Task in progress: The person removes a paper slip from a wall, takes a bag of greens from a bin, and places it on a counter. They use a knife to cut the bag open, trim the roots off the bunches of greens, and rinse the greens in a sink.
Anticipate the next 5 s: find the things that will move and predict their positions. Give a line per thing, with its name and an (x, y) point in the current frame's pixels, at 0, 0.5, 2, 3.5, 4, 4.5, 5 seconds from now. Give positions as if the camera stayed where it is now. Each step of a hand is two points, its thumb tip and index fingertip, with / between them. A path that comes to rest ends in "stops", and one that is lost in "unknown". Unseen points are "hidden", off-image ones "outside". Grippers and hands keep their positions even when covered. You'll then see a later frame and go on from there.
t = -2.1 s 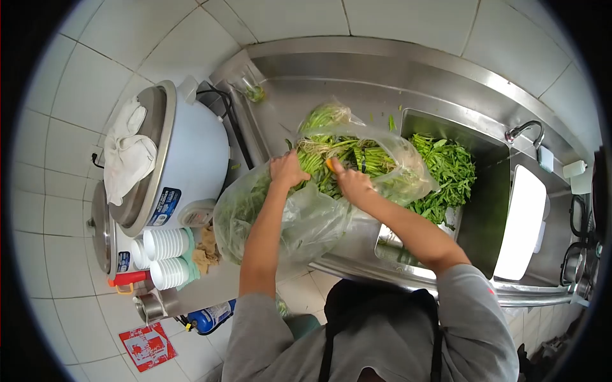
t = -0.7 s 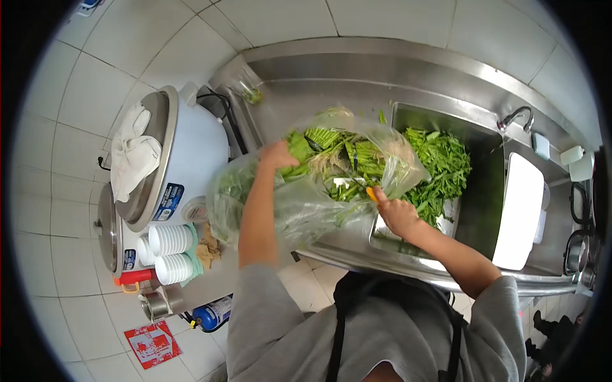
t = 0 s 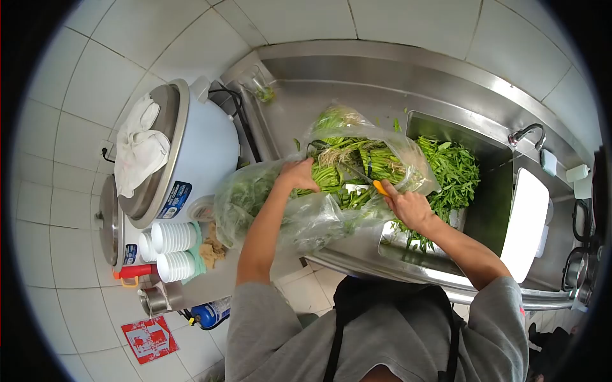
knife with orange handle: (373, 182) (355, 173) (390, 109) stops
clear plastic produce bag: (316, 191) (329, 188) (323, 190) (370, 204) (366, 180) (349, 175) (346, 169)
bunch of leafy greens: (277, 191) (295, 197) (291, 190) (499, 138) (496, 156) (447, 163) (474, 199)
left hand: (315, 191)/(309, 160) (323, 204)/(330, 180) (324, 181)/(324, 157) (405, 182)/(382, 92) (333, 198)/(325, 170) (318, 229)/(285, 183) (307, 118)/(305, 123)
right hand: (386, 200)/(385, 178) (363, 190)/(361, 170) (336, 188)/(330, 193) (487, 87)/(492, 70) (487, 145)/(502, 108) (436, 164)/(435, 143) (384, 145)/(382, 137)

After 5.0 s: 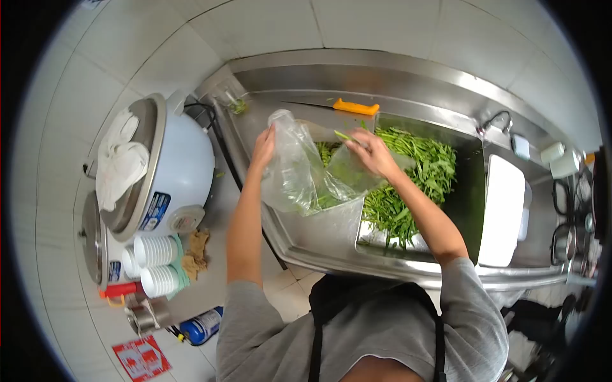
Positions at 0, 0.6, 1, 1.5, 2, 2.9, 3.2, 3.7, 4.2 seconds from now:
clear plastic produce bag: (316, 170) (336, 173) (481, 263) (499, 352) (486, 331) (519, 279) (510, 281) (510, 281) hidden
translucent trash bag: hidden (499, 295) (499, 295) (499, 295) (499, 295) (512, 276) (521, 286) (481, 275) (481, 275)
left hand: (277, 125)/(276, 130) (355, 130)/(358, 86) (459, 275)/(484, 211) (512, 349)/(516, 345) (504, 329)/(504, 326) (535, 277)/(530, 278) (521, 298)/(519, 285) (495, 312)/(494, 306) (389, 275)/(383, 264)
right hand: (349, 144)/(348, 137) (357, 138)/(355, 128) (518, 243)/(516, 224) (522, 359)/(530, 350) (506, 354)/(513, 354) (506, 307)/(505, 309) (511, 317)/(510, 317) (529, 310)/(528, 310) (533, 239)/(535, 235)

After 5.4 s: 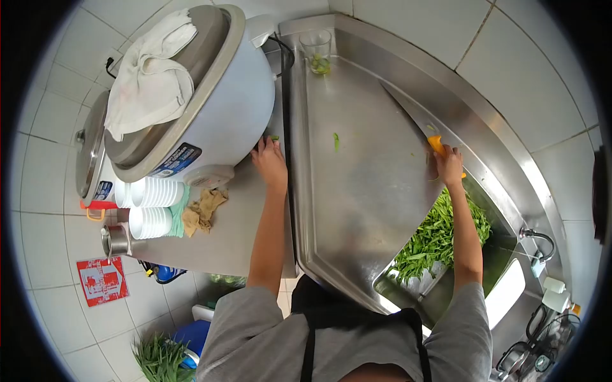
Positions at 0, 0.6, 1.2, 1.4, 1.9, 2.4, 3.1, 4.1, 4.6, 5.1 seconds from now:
knife with orange handle: (430, 137) (485, 214) (498, 299) (492, 291) (489, 258) (499, 258) (500, 257) (501, 262) (483, 268) (480, 311)
small green vegetable scrap: (274, 139) (268, 166) (483, 306) hidden hidden hidden hidden hidden hidden hidden
chrome faucet handle: (523, 235) (523, 235) (523, 235) (523, 235) (534, 240) (538, 247) (538, 247) (532, 237) (529, 239) (529, 230)
left hand: (277, 142)/(269, 138) (263, 166)/(261, 165) (483, 303)/(496, 287) (487, 292)/(492, 280) (493, 264)/(492, 256) (482, 268)/(478, 264) (498, 265)/(497, 256) (501, 271)/(501, 267) (487, 277)/(485, 269) (479, 307)/(484, 295)
right hand: (437, 154)/(444, 144) (481, 237)/(488, 230) (497, 313)/(503, 308) (504, 292)/(507, 292) (534, 249)/(532, 247) (513, 255)/(513, 254) (505, 254)/(506, 250) (534, 234)/(532, 234) (539, 243)/(537, 237) (497, 329)/(498, 318)

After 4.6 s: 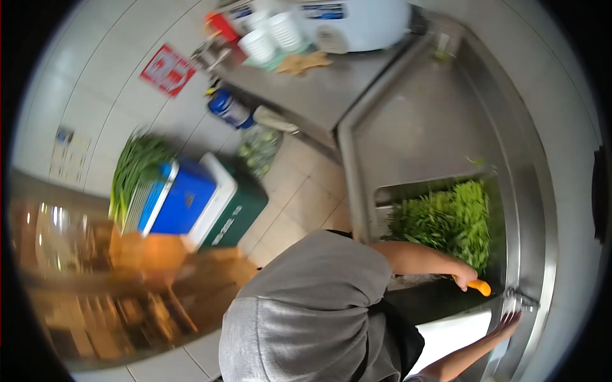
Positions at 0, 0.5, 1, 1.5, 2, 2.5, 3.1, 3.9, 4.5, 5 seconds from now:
knife with orange handle: (463, 280) (446, 297) outside outside outside hidden hidden hidden hidden hidden
left hand: (461, 293)/(463, 285) (442, 304)/(455, 292) (415, 333)/(426, 342) (424, 331)/(432, 329) (430, 368)/(446, 366) outside outside outside outside outside/(341, 379)
right hand: (518, 313)/(517, 310) (457, 319)/(461, 312) outside outside unknown

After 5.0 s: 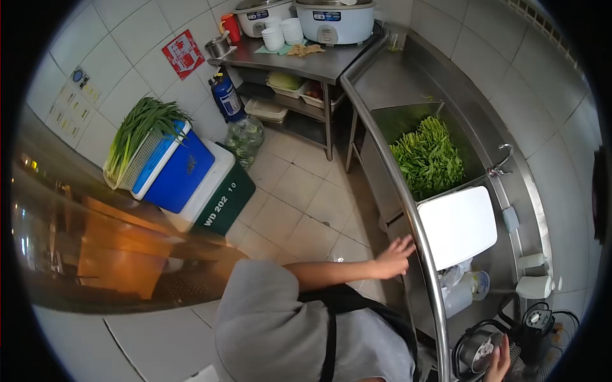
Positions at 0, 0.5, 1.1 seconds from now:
left hand: (401, 277)/(404, 268) (346, 136)/(345, 129) (308, 49)/(305, 44)
right hand: (500, 347)/(507, 335) (471, 188)/(472, 181) (399, 79)/(400, 79)

